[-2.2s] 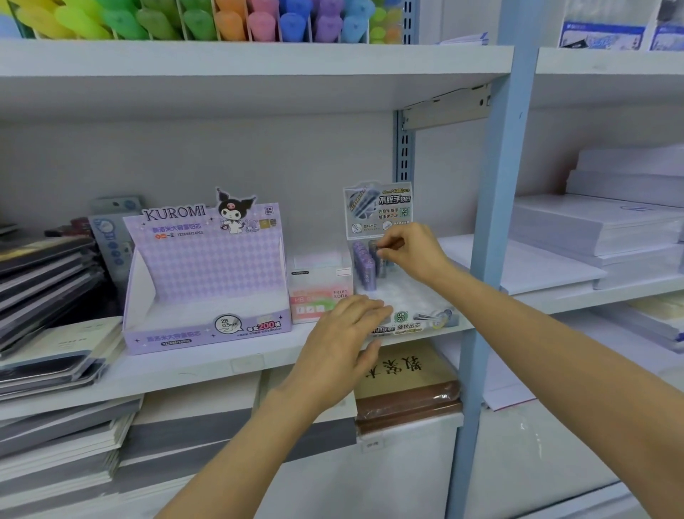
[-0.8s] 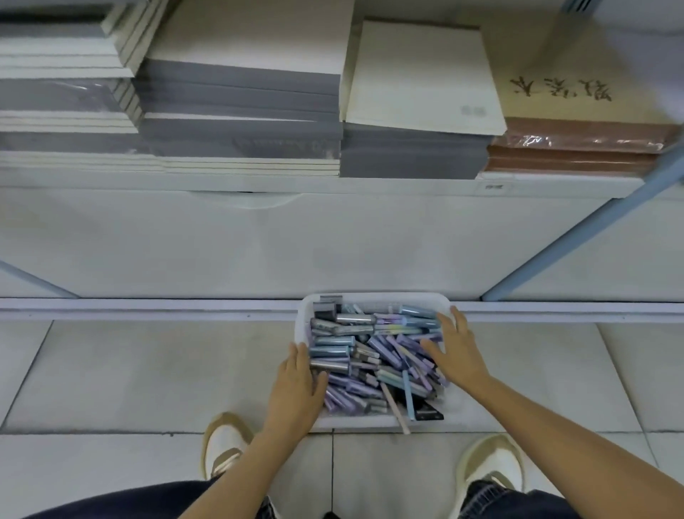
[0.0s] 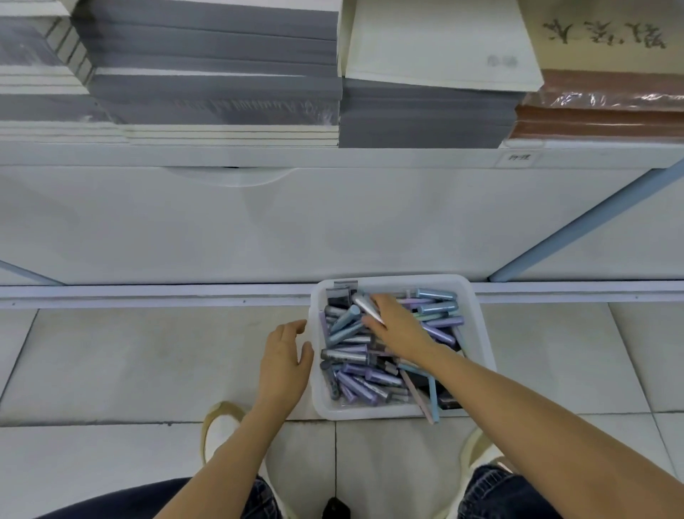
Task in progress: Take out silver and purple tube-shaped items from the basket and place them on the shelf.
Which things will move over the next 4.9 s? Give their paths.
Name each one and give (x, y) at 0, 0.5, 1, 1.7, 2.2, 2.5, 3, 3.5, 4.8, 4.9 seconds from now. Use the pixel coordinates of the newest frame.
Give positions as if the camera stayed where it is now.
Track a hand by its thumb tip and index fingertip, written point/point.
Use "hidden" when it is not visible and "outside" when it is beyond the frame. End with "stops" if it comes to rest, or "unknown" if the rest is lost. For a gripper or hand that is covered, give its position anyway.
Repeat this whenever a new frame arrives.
blue metallic tube: hidden hidden hidden (357, 285) (415, 160) outside hidden outside hidden hidden
blue metallic tube: hidden hidden hidden (345, 298) (363, 208) (508, 54) hidden hidden hidden hidden
silver metallic tube: hidden hidden (339, 312) (333, 314) (340, 203) (481, 17) hidden hidden hidden hidden
silver metallic tube: hidden (321, 330) (297, 322) (314, 293) (299, 177) outside hidden hidden hidden hidden
silver metallic tube: (369, 309) (303, 315) (290, 332) (298, 300) (310, 193) outside hidden hidden hidden hidden
left hand: (306, 340)/(304, 322) (315, 311)/(327, 311) (308, 324)/(305, 338) (329, 289)/(331, 298) (361, 173)/(358, 175) outside unknown
right hand: (364, 314)/(368, 304) (329, 341)/(323, 317) (344, 340)/(345, 321) (350, 293)/(345, 295) (405, 171)/(396, 210) outside unknown

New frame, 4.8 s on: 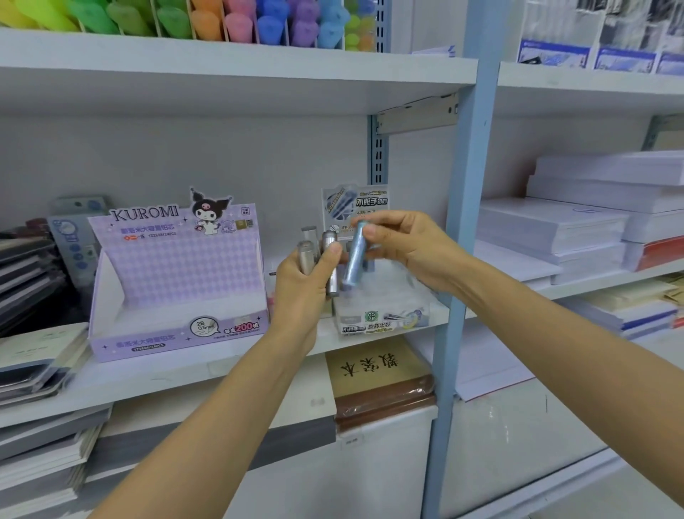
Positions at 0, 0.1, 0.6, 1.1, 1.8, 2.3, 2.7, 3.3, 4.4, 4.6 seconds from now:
blue metallic tube: (356, 255) (370, 235) (373, 257) (371, 259) (369, 264) (369, 264) hidden hidden hidden hidden
silver metallic tube: (330, 263) (322, 263) (318, 269) (323, 276) (363, 237) (362, 264) (360, 268) hidden (357, 265) (357, 265)
silver metallic tube: (311, 240) (302, 244) (302, 251) (308, 256) (308, 264) (309, 272) (314, 277) (330, 265) (367, 267) (365, 268)
silver metallic tube: (306, 260) (295, 263) (292, 270) (301, 272) (290, 275) (290, 288) (292, 295) (287, 284) (325, 298) (330, 301)
left hand: (338, 242)/(337, 248) (323, 241)/(329, 247) (317, 247)/(324, 259) (323, 269)/(328, 262) (316, 269)/(328, 266) (316, 275)/(323, 275) (317, 281)/(322, 286) (322, 275)/(319, 275) (328, 269)/(341, 281) (336, 278)/(344, 281)
right hand: (363, 230)/(350, 223) (378, 216)/(370, 207) (375, 244)/(367, 237) (371, 244)/(368, 243) (373, 217)/(372, 209) (362, 254)/(360, 246) (354, 260)/(359, 255) (359, 268)/(355, 261) (376, 250)/(365, 243) (369, 253)/(357, 245)

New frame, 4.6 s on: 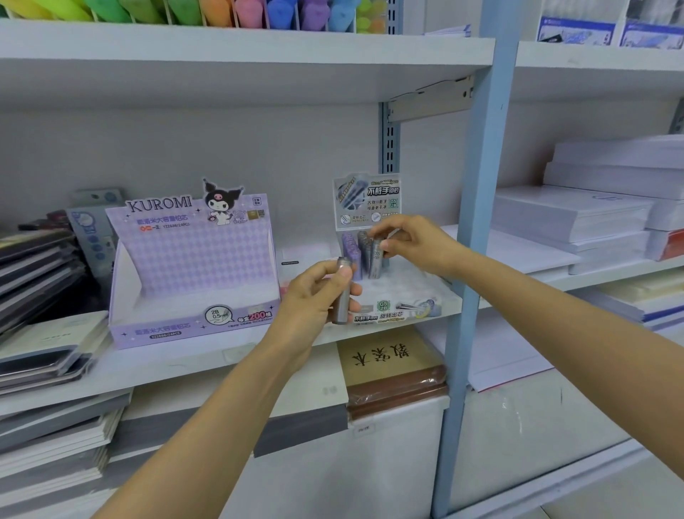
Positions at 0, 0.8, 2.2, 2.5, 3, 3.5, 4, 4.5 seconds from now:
silver metallic tube: (376, 258) hidden hidden hidden (369, 275) stops
silver metallic tube: (342, 290) (358, 286) (378, 264) (376, 267) (372, 279) stops
left hand: (348, 267)/(356, 270) (360, 258)/(357, 256) (373, 334)/(372, 296) (371, 336)/(372, 296) (305, 489)/(311, 466) outside outside outside
right hand: (381, 242)/(368, 235) (368, 257)/(353, 249) (379, 248)/(369, 239) (376, 264)/(373, 254) (315, 452)/(309, 455) outside outside outside

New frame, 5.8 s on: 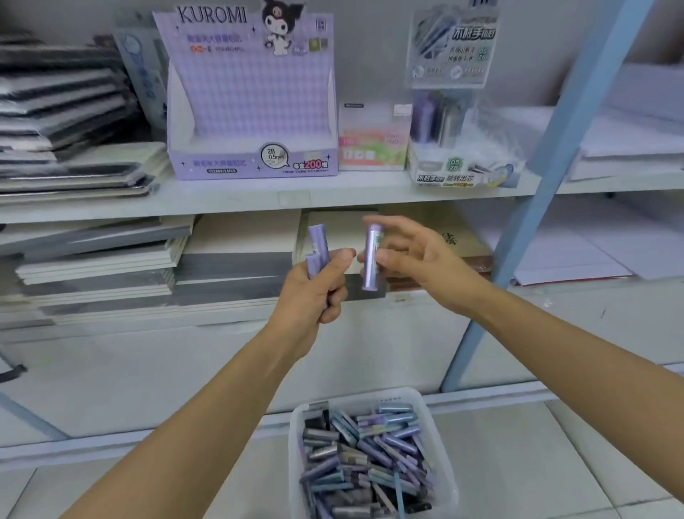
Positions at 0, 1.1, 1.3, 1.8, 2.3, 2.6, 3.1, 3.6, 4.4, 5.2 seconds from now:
purple metallic tube: (372, 257) (434, 119) (435, 122) (429, 123) hidden hidden hidden hidden (444, 92) hidden
purple metallic tube: (320, 246) (381, 132) (382, 132) (391, 136) (403, 121) (439, 153) (447, 116) (437, 126) (446, 103) hidden
purple metallic tube: (314, 268) (350, 159) (346, 160) (344, 158) (354, 132) (390, 139) (385, 154) (381, 147) (411, 125) (445, 124)
left hand: (347, 250)/(354, 257) (385, 145)/(384, 158) (381, 144)/(383, 157) (385, 145)/(382, 149) (407, 125)/(401, 123) (440, 141)/(443, 142) (394, 141)/(409, 137) (395, 165)/(392, 149) (407, 125)/(404, 119) (418, 209)/(432, 147)
right hand: (376, 253)/(365, 221) (440, 107)/(434, 83) (440, 109)/(432, 89) (430, 105)/(426, 92) (430, 130)/(422, 124) (435, 113)/(416, 99) (461, 86)/(459, 76) (433, 109)/(434, 99) (436, 142)/(431, 129) (454, 109)/(450, 95)

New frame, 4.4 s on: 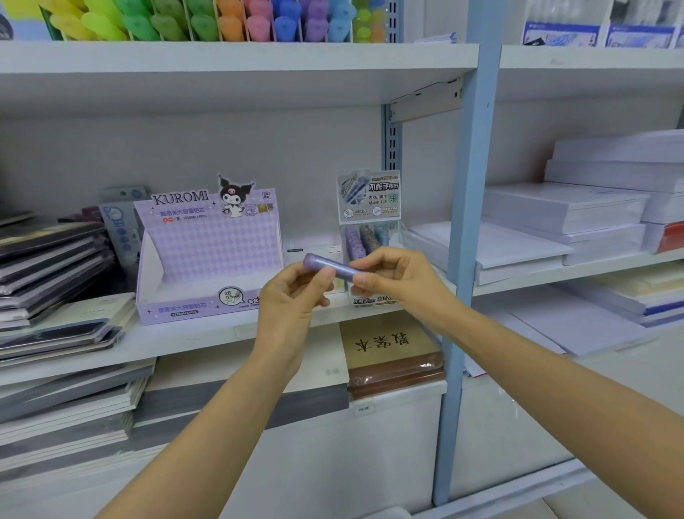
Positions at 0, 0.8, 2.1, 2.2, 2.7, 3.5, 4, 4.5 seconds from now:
purple metallic tube: (335, 269) (365, 259) hidden hidden hidden hidden hidden hidden
left hand: (330, 271)/(329, 264) (355, 328)/(358, 277) outside outside outside outside outside outside
right hand: (355, 280)/(351, 269) (369, 249)/(365, 239) outside outside outside outside outside outside

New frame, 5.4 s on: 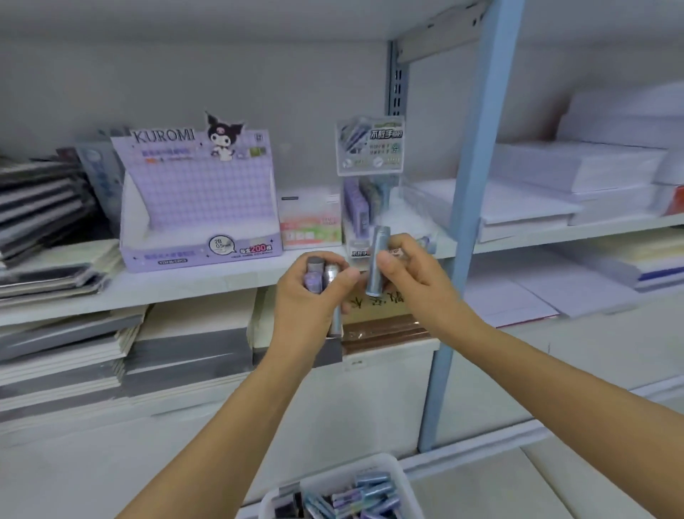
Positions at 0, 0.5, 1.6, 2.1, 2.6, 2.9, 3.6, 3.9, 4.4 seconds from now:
purple metallic tube: (313, 285) (340, 238) (321, 208) (330, 201) (337, 220) (324, 227) (322, 237) (325, 234) (317, 211)
silver metallic tube: (315, 266) (346, 226) (326, 190) (338, 185) (350, 207) (334, 206) (338, 218) (359, 215) (371, 208)
silver metallic tube: (333, 297) (361, 259) (348, 214) (366, 208) (386, 180) (394, 187) (380, 214) hidden hidden
blue metallic tube: (377, 261) (397, 198) (389, 197) hidden hidden hidden hidden hidden (392, 186)
left hand: (356, 269)/(347, 266) (389, 225)/(377, 222) (360, 186)/(352, 182) (371, 177)/(362, 179) (380, 201)/(382, 202) (349, 214)/(361, 204) (354, 219)/(349, 228) (364, 220)/(367, 218) (362, 199)/(363, 198)
right hand: (378, 253)/(370, 256) (406, 173)/(398, 154) (386, 189)/(388, 184) (369, 203)/(372, 179) (392, 177)/(385, 152) (402, 168)/(397, 153) (377, 211)/(378, 201) (372, 191)/(361, 171) (388, 204)/(378, 220)

